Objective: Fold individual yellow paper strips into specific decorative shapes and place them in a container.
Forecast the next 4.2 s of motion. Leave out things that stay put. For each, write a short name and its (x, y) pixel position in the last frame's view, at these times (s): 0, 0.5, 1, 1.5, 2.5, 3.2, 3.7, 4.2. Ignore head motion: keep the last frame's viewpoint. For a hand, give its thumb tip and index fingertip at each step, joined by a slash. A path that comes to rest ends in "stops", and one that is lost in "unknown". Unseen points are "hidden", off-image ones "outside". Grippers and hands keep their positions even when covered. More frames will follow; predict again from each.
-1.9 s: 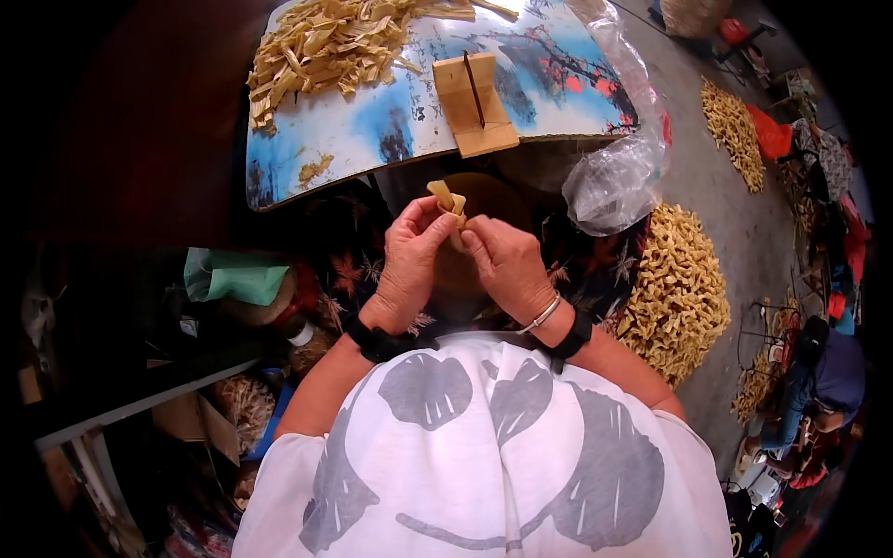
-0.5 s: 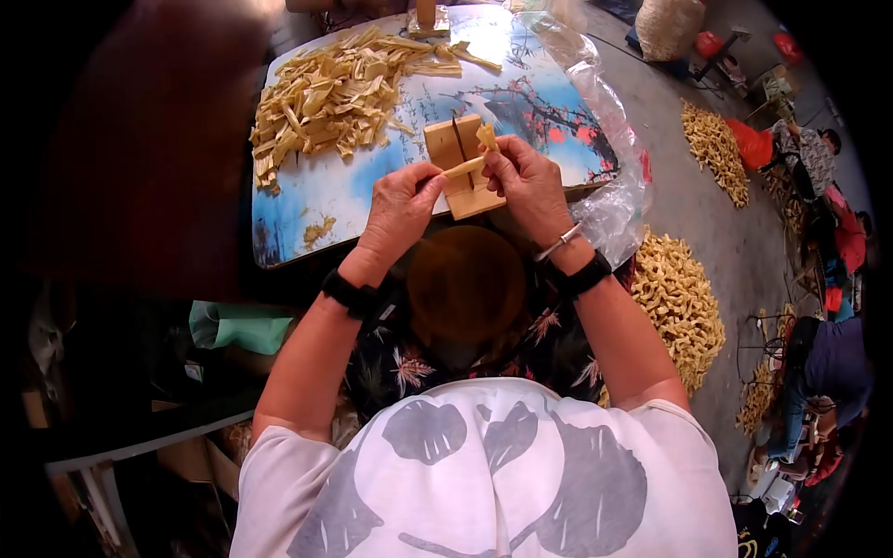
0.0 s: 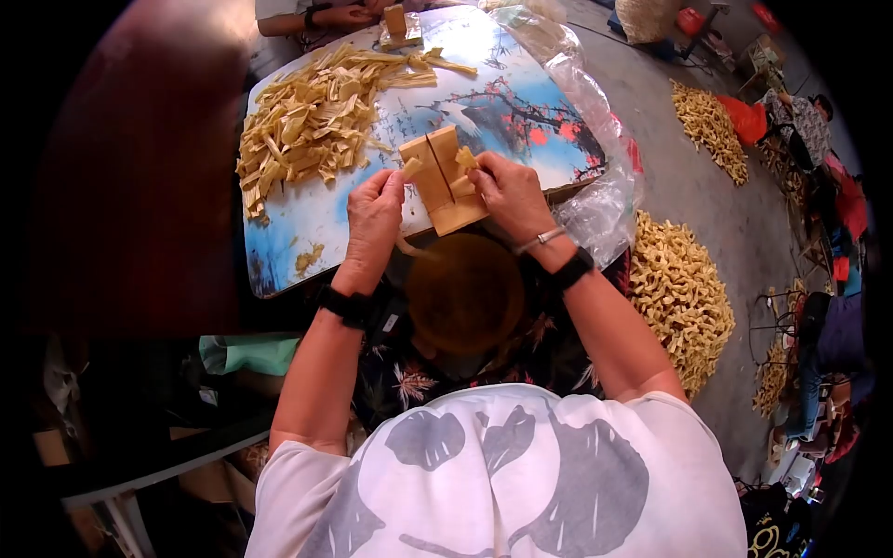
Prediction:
yellow paper strip: (410, 170) (460, 263) (468, 311) (454, 310) (453, 282) (458, 269) (434, 163) (471, 251)
left hand: (400, 176)/(411, 180) (440, 271)/(442, 271) (447, 317)/(462, 296) (444, 312)/(456, 285) (452, 302)/(454, 289) (438, 286)/(441, 290) (416, 172)/(416, 177) (465, 264)/(468, 256)
right hand: (473, 175)/(477, 173) (460, 264)/(458, 257) (472, 288)/(468, 299) (456, 303)/(449, 311) (450, 301)/(464, 280) (466, 253)/(468, 257) (457, 160)/(464, 159) (465, 254)/(466, 245)

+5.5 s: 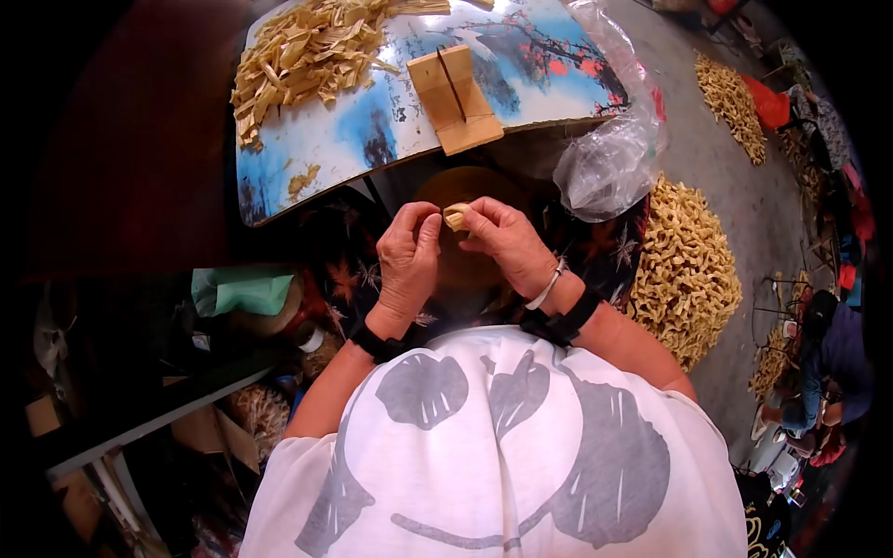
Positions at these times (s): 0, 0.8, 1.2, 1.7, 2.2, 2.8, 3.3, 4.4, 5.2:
yellow paper strip: (455, 216) (439, 204) (481, 193) (453, 102) (403, 97) (465, 239) (472, 237) (441, 201) (459, 189)
left hand: (436, 216)/(437, 213) (456, 219)/(459, 207) (469, 219)/(475, 228) (419, 112)/(426, 123) (394, 100)/(411, 109) (450, 219)/(463, 224) (453, 233)/(467, 212) (435, 208)/(437, 196) (434, 203)/(442, 217)
right hand: (465, 210)/(455, 216) (465, 217)/(479, 207) (473, 184)/(484, 184) (477, 78)/(474, 90) (493, 104)/(498, 104) (451, 237)/(450, 230) (468, 210)/(470, 222) (469, 217)/(470, 214) (482, 164)/(483, 170)

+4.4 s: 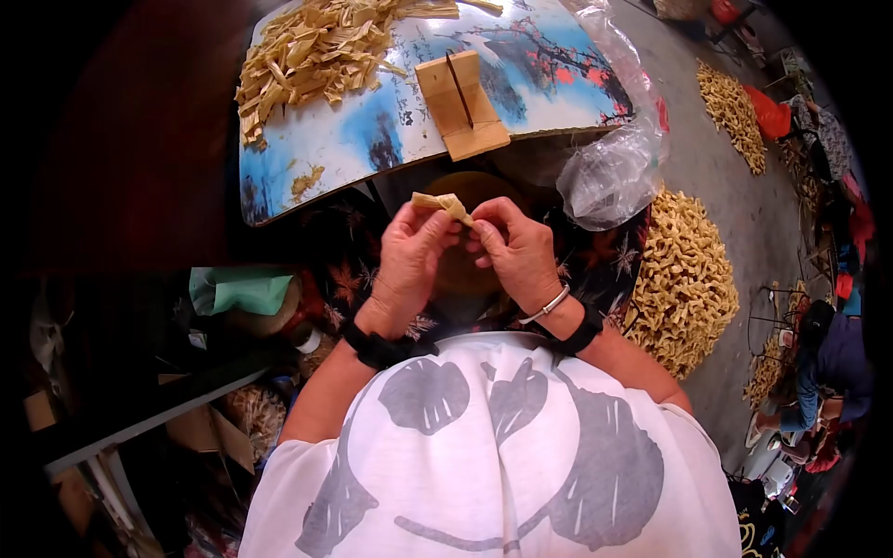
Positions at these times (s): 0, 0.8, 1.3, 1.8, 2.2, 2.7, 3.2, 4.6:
yellow paper strip: (446, 206) (465, 195) (452, 91) (478, 167) (451, 242) (471, 244) (463, 235) (445, 206)
left hand: (440, 214)/(442, 202) (440, 209)/(447, 223) (429, 90)/(428, 101) (463, 176)/(472, 174) (464, 235)/(472, 239) (458, 241)/(462, 211) (450, 228)/(451, 217) (431, 210)/(437, 198)
right hand: (474, 224)/(475, 221) (488, 171)/(489, 177) (476, 83)/(483, 82) (481, 185)/(482, 179) (454, 269)/(450, 256) (469, 221)/(472, 226) (476, 218)/(460, 227) (474, 234)/(484, 230)

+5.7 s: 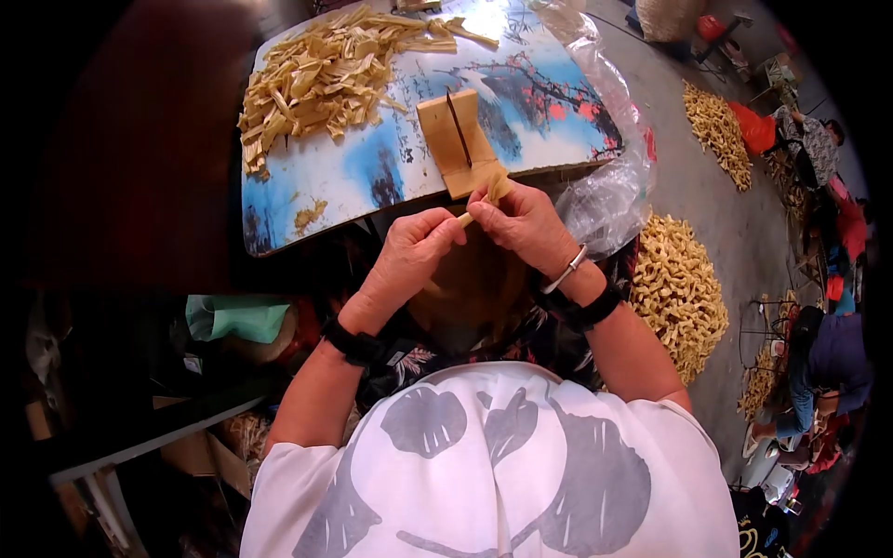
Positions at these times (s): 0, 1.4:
yellow paper strip: (479, 206) (460, 291)
left hand: (456, 220)/(458, 242) (456, 270)/(465, 271)
right hand: (473, 209)/(478, 213) (454, 300)/(459, 296)

